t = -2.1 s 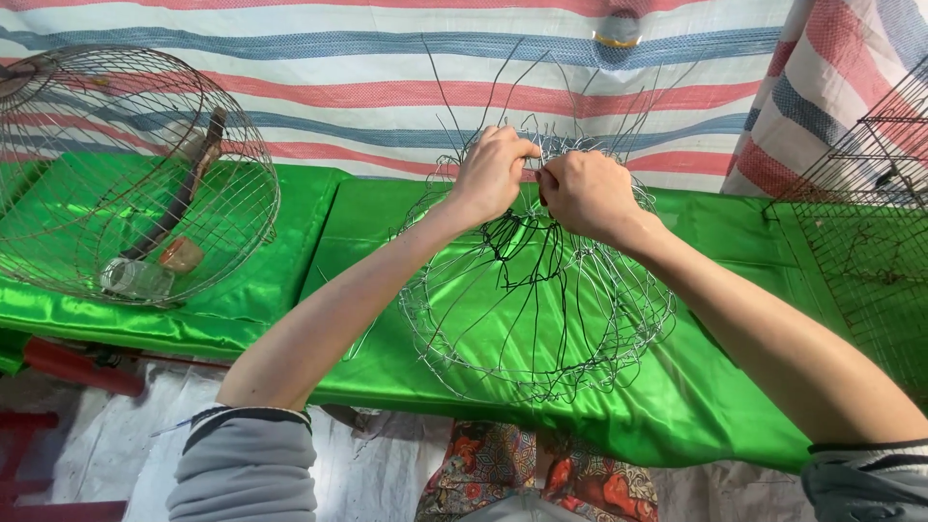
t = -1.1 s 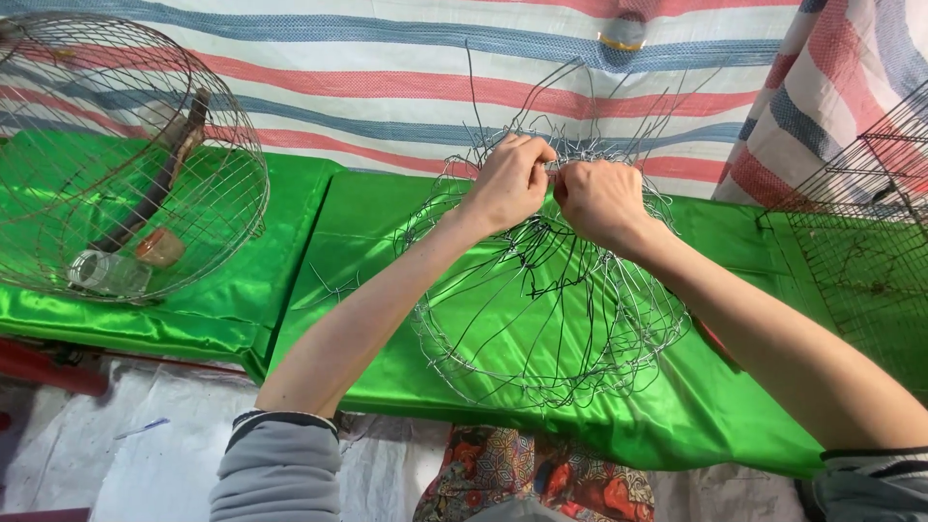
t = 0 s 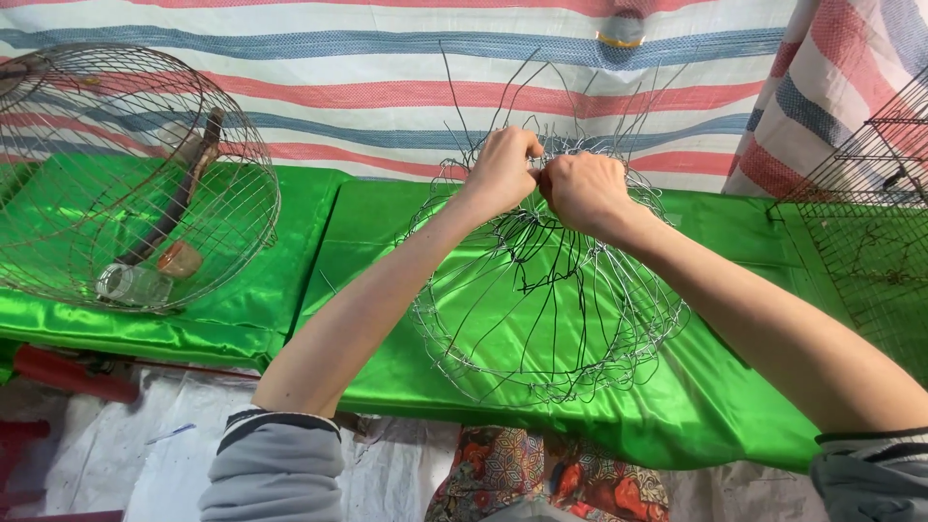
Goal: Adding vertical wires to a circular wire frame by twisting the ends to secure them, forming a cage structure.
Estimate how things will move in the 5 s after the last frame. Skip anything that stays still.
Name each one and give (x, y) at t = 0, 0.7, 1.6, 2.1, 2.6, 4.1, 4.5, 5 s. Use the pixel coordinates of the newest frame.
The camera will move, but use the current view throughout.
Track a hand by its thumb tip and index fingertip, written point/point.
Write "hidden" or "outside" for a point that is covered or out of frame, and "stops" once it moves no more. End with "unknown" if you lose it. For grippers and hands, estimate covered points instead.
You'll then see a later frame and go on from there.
left hand: (532, 172)/(538, 156) (532, 164)/(536, 162) (535, 162)/(542, 161) (529, 161)/(533, 165) (527, 154)/(537, 160) (548, 149)/(534, 166) (538, 151)/(546, 155) (523, 190)/(532, 172)
right hand: (557, 185)/(554, 201) (554, 181)/(554, 197) (553, 177)/(557, 191) (551, 173)/(556, 192) (543, 162)/(562, 188) (547, 197)/(557, 187) (610, 207)/(575, 202) (645, 196)/(651, 166)

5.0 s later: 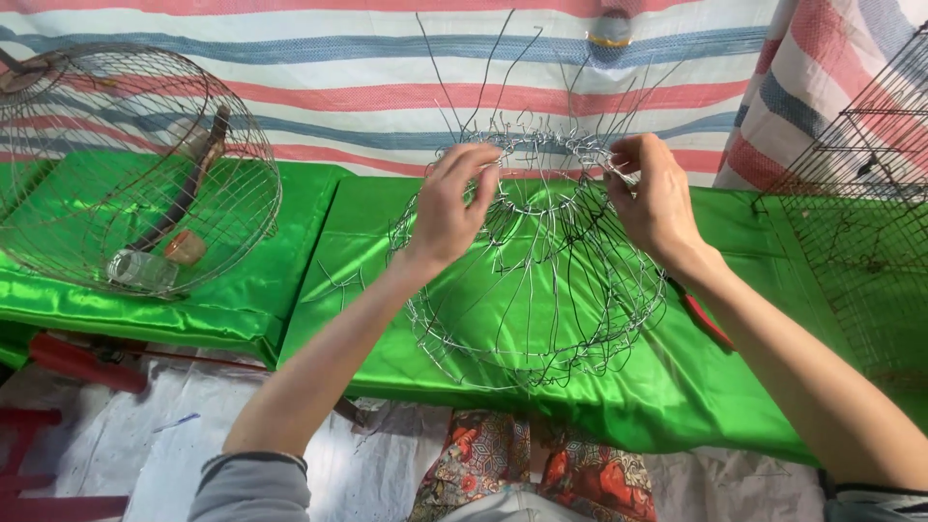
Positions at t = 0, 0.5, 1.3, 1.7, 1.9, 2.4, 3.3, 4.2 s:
unfinished silver wire cage frame: (532, 261) (533, 257) (529, 245) (531, 249) (532, 249) (532, 248) (518, 238) (527, 247)
left hand: (495, 170)/(504, 154) (479, 173)/(457, 132) (453, 126)/(463, 125) (459, 146)/(468, 125) (458, 155)/(471, 127) (467, 148)/(462, 115) (464, 152)/(454, 122) (462, 134)/(476, 111)
right hand: (615, 179)/(619, 150) (602, 168)/(606, 136) (580, 160)/(586, 138) (580, 163)/(582, 146) (580, 163)/(582, 147) (587, 165)/(594, 135) (459, 80)/(457, 91) (499, 94)/(486, 102)

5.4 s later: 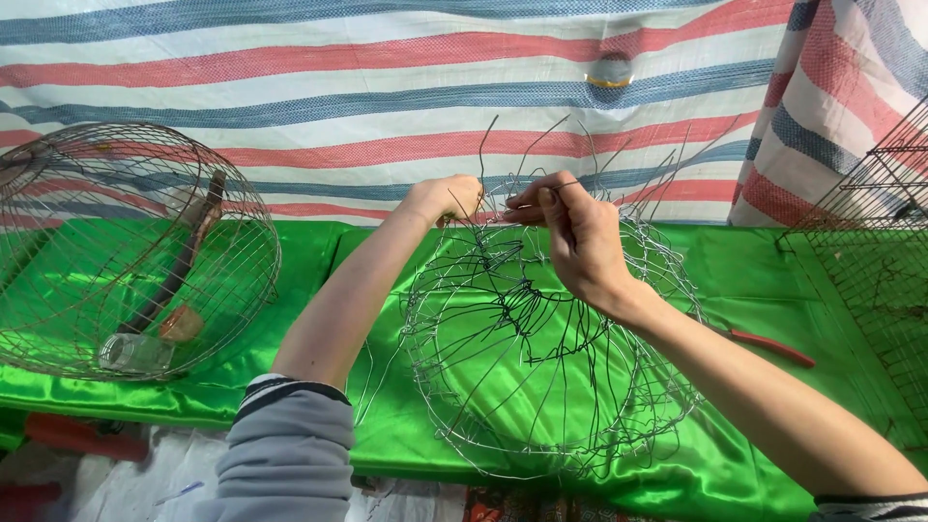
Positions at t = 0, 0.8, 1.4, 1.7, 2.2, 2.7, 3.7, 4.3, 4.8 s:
unfinished silver wire cage frame: (548, 325) (550, 328) (550, 328) (548, 326) (548, 324) (550, 324) (563, 335) (575, 345) (573, 338)
left hand: (470, 204)/(463, 219) (469, 207)/(466, 209) (460, 211)/(461, 208) (465, 207)/(462, 207) (469, 205)/(466, 204) (476, 203)/(468, 205) (370, 185)/(391, 172) (589, 267)/(598, 261) (603, 254)/(610, 266)
right hand: (546, 189)/(525, 203) (572, 180)/(540, 191) (594, 246)/(568, 240) (596, 253)/(578, 246) (621, 261)/(596, 259) (618, 270)/(597, 264) (648, 279)/(605, 261) (650, 285)/(607, 274) (641, 271)/(634, 247)

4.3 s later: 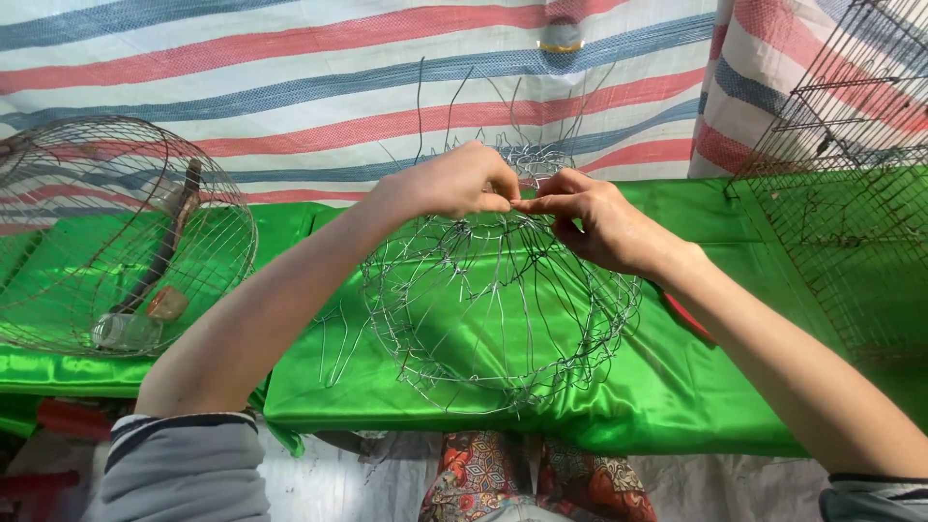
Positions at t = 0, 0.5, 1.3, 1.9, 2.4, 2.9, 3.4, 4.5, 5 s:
left hand: (509, 208)/(519, 203) (524, 196)/(534, 209) (540, 213)/(533, 209) (534, 213)/(529, 211) (537, 217)/(525, 211) (516, 176)/(519, 178) (529, 206)/(525, 208) (537, 213)/(528, 213) (533, 222)/(532, 222)
right hand: (562, 219)/(521, 211) (560, 210)/(551, 187) (581, 198)/(559, 186) (551, 214)/(561, 208) (546, 215)/(555, 200) (546, 218)/(559, 211) (551, 216)/(559, 208) (542, 219)/(553, 201) (545, 219)/(555, 201)

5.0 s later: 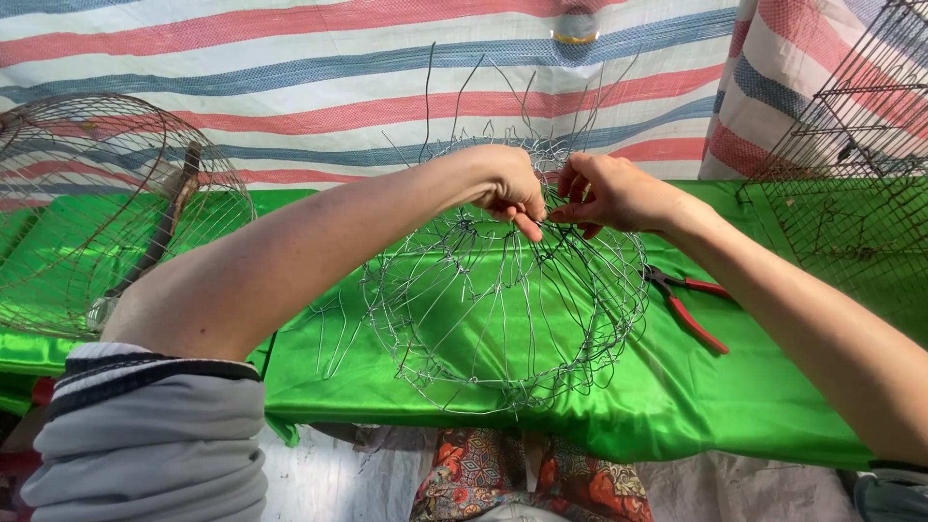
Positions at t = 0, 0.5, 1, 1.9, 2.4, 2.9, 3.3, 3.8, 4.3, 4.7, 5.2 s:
left hand: (540, 218)/(539, 218) (542, 219)/(537, 217) (543, 217)/(538, 221) (532, 215)/(530, 222) (531, 208)/(530, 218) (532, 194)/(535, 213) (538, 208)/(534, 220) (537, 208)/(532, 218) (536, 210)/(536, 214) (525, 209)/(544, 212) (484, 178)/(494, 175)
right hand: (554, 217)/(564, 197) (550, 217)/(562, 190) (550, 224)/(550, 209) (554, 214)/(563, 204) (555, 223)/(560, 193) (553, 221)/(555, 203) (555, 225)/(546, 210) (561, 219)/(560, 216) (553, 221)/(559, 191) (553, 206)/(546, 193) (546, 216)/(517, 180)

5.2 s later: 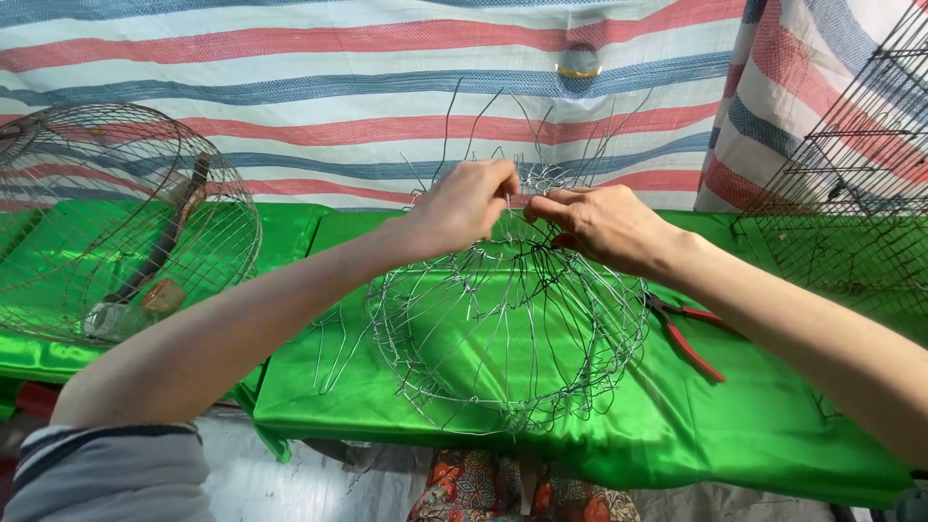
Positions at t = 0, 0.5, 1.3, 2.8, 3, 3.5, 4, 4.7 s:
left hand: (499, 200)/(508, 198) (515, 210)/(516, 207) (517, 207)/(530, 216) (521, 213)/(526, 222) (520, 212)/(524, 222) (501, 210)/(516, 221) (498, 196)/(502, 202) (484, 186)/(501, 195)
right hand: (557, 239)/(530, 204) (554, 239)/(514, 207) (537, 229)/(534, 230) (552, 224)/(551, 223) (551, 234)/(552, 227) (590, 255)/(592, 239) (600, 241)/(597, 223) (555, 250)/(546, 236)

